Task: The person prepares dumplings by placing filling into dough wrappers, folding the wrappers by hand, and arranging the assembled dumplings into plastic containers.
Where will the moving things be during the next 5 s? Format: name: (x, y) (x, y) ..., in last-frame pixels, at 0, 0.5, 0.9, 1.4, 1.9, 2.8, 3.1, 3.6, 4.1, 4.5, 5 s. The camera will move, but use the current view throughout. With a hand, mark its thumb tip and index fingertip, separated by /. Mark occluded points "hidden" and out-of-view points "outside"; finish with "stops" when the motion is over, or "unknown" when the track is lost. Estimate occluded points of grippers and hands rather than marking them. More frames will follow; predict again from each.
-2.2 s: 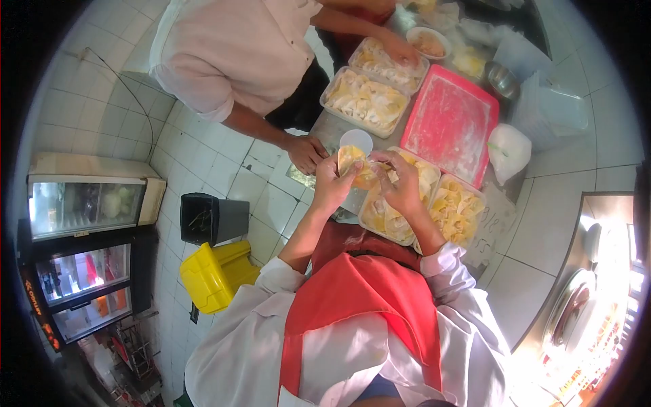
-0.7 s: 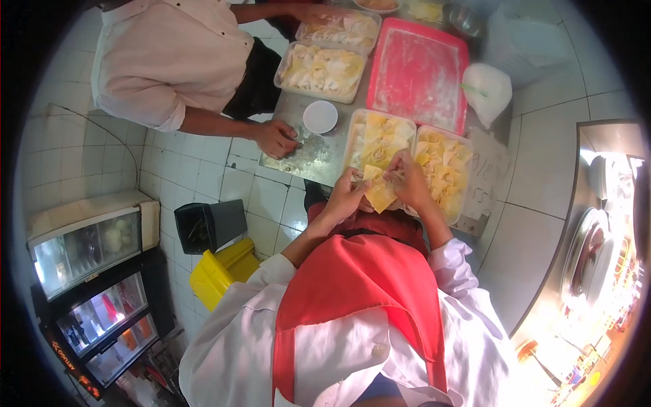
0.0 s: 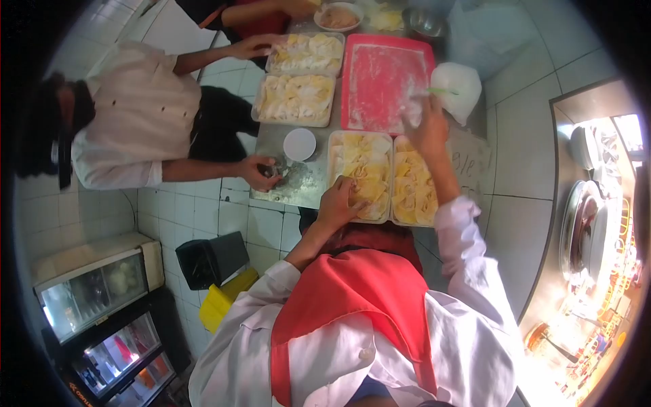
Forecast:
green plastic spoon: (437, 92) (460, 94) (461, 92) (463, 139) (439, 205) (439, 152) (463, 117) (467, 100) (465, 192) (456, 214) (458, 181)
left hand: (366, 199)/(354, 183) (350, 193)/(340, 184) (349, 192)/(342, 184) stops
right hand: (404, 112)/(413, 98) (468, 87)/(469, 85) (474, 95)/(479, 95) (476, 150)/(475, 156) (451, 209)/(455, 209) (451, 154)/(458, 151) (476, 122)/(481, 123) (477, 104)/(481, 109) (476, 202)/(475, 206) (466, 219)/(470, 220) (469, 185)/(474, 187)

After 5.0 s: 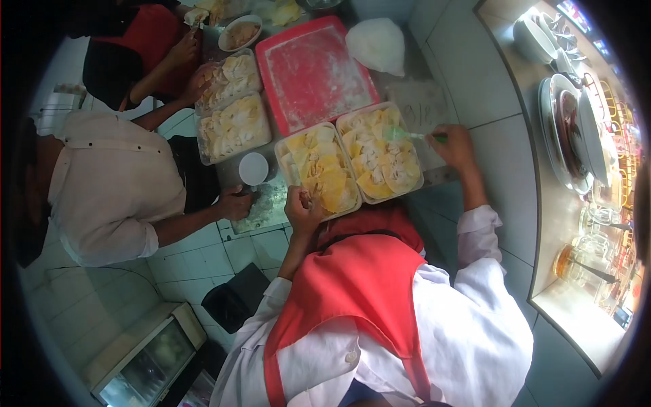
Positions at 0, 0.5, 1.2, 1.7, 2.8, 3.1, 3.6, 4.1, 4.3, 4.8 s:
green plastic spoon: (416, 135) (405, 62) (413, 98) (405, 158) (420, 154) (414, 139) (394, 58) (395, 64) stops
right hand: (428, 135)/(435, 133) (418, 63)/(424, 62) (430, 105)/(432, 107) (422, 159)/(427, 157) (436, 153)/(443, 149) (431, 135)/(438, 131) (405, 65)/(410, 58) (314, 62)/(330, 55) (313, 61)/(329, 55) (316, 64)/(328, 50)

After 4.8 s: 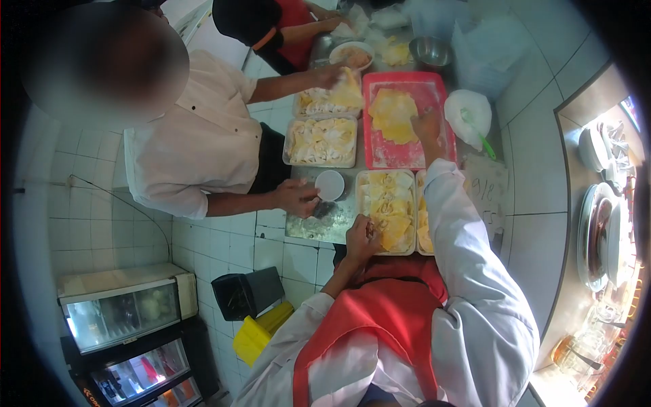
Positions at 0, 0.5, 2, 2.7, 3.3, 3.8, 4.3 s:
yellow dumpling wrapper: (405, 126) (330, 215) (299, 223) (314, 241) (364, 253) (383, 240) (378, 235)
left hand: (375, 227)/(371, 221) (323, 205)/(334, 198) (306, 212)/(310, 211) (320, 232)/(323, 228) (372, 254)/(371, 235) (386, 245)/(377, 227) (375, 239)/(366, 226)
right hand: (412, 113)/(425, 104) (335, 206)/(335, 175) (311, 218)/(309, 197) (331, 230)/(328, 208) (382, 244)/(386, 228) (387, 228)/(386, 216) (381, 199)/(378, 189)

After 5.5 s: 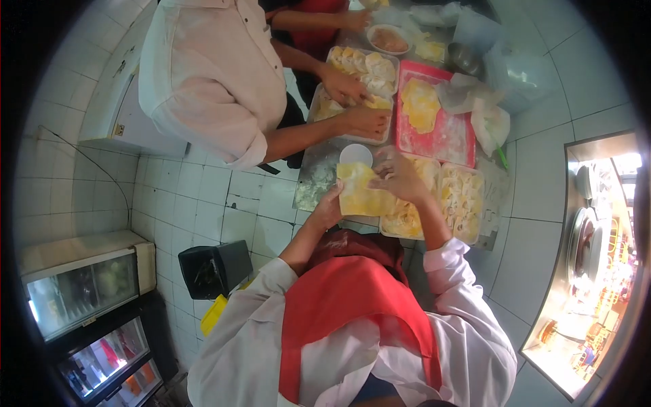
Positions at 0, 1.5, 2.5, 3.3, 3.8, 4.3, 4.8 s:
yellow dumpling wrapper: (361, 190) (373, 178) (300, 235) (449, 217) (462, 196) (456, 187) hidden
left hand: (343, 178)/(358, 174) (383, 180)/(384, 170) (300, 233)/(304, 228) (460, 227)/(456, 211) (469, 204)/(456, 181) (440, 209)/(429, 187) (372, 205)/(356, 193)
right hand: (372, 177)/(376, 154) (390, 183)/(394, 147) (319, 213)/(306, 210) (465, 216)/(472, 198) (474, 184)/(477, 170) (474, 171)/(475, 164) (434, 118)/(440, 112)

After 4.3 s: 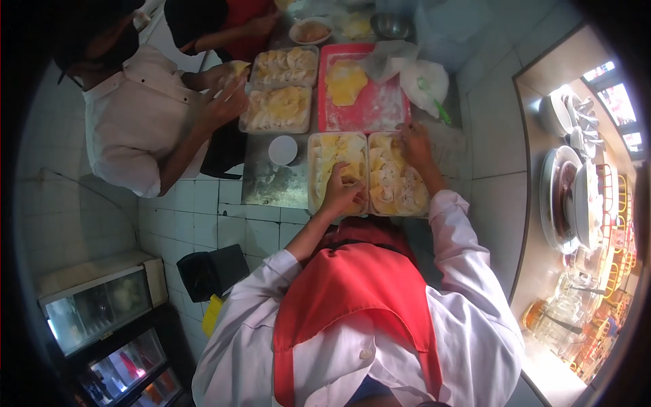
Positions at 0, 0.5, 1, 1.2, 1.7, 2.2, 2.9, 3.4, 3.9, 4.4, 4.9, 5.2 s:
yellow dumpling wrapper: hidden (346, 83) (337, 84) (309, 128) (257, 184) (244, 183) (250, 166) (256, 165) (276, 175) (323, 170) (396, 165) (394, 158)
left hand: (362, 180)/(350, 161) (286, 188)/(274, 179) (268, 203)/(262, 199) (270, 180)/(268, 174) (249, 181)/(255, 172) (246, 175)/(248, 173) (260, 161)/(263, 155) (260, 155)/(261, 153) (275, 169)/(278, 170) (323, 172)/(322, 159) (392, 178)/(384, 161) (387, 177)/(380, 154)
right hand: (403, 134)/(400, 126) (356, 92)/(364, 84) (345, 77)/(366, 66) (306, 114)/(313, 92) (272, 160)/(274, 148) (276, 160)/(278, 150) (268, 167)/(261, 144) (279, 150)/(278, 139) (286, 161)/(279, 138) (335, 160)/(340, 141) (408, 153)/(416, 142) (402, 151)/(407, 137)

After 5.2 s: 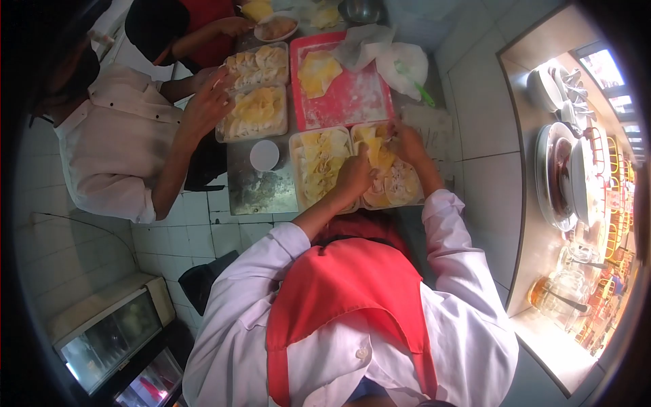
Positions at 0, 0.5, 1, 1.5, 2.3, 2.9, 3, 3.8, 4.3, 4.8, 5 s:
yellow dumpling wrapper: hidden hidden (317, 74) (255, 177) (239, 192) (244, 186) (246, 186) (292, 170) (373, 187) (378, 174) (378, 174)
left hand: (375, 170)/(365, 147) (370, 167)/(355, 140) (282, 198)/(273, 189) (244, 178)/(257, 168) (239, 184)/(237, 179) (249, 175)/(251, 170) (250, 174)/(252, 170) (303, 178)/(301, 165) (375, 187)/(364, 169) (365, 186)/(352, 170) (338, 187)/(325, 175)
right hand: (388, 140)/(391, 126) (367, 111)/(369, 98) (323, 70)/(340, 58) (258, 165)/(246, 141) (252, 162)/(247, 152) (266, 174)/(254, 162) (272, 169)/(258, 160) (309, 159)/(310, 129) (386, 173)/(383, 154) (389, 147)/(387, 129) (368, 119)/(362, 102)

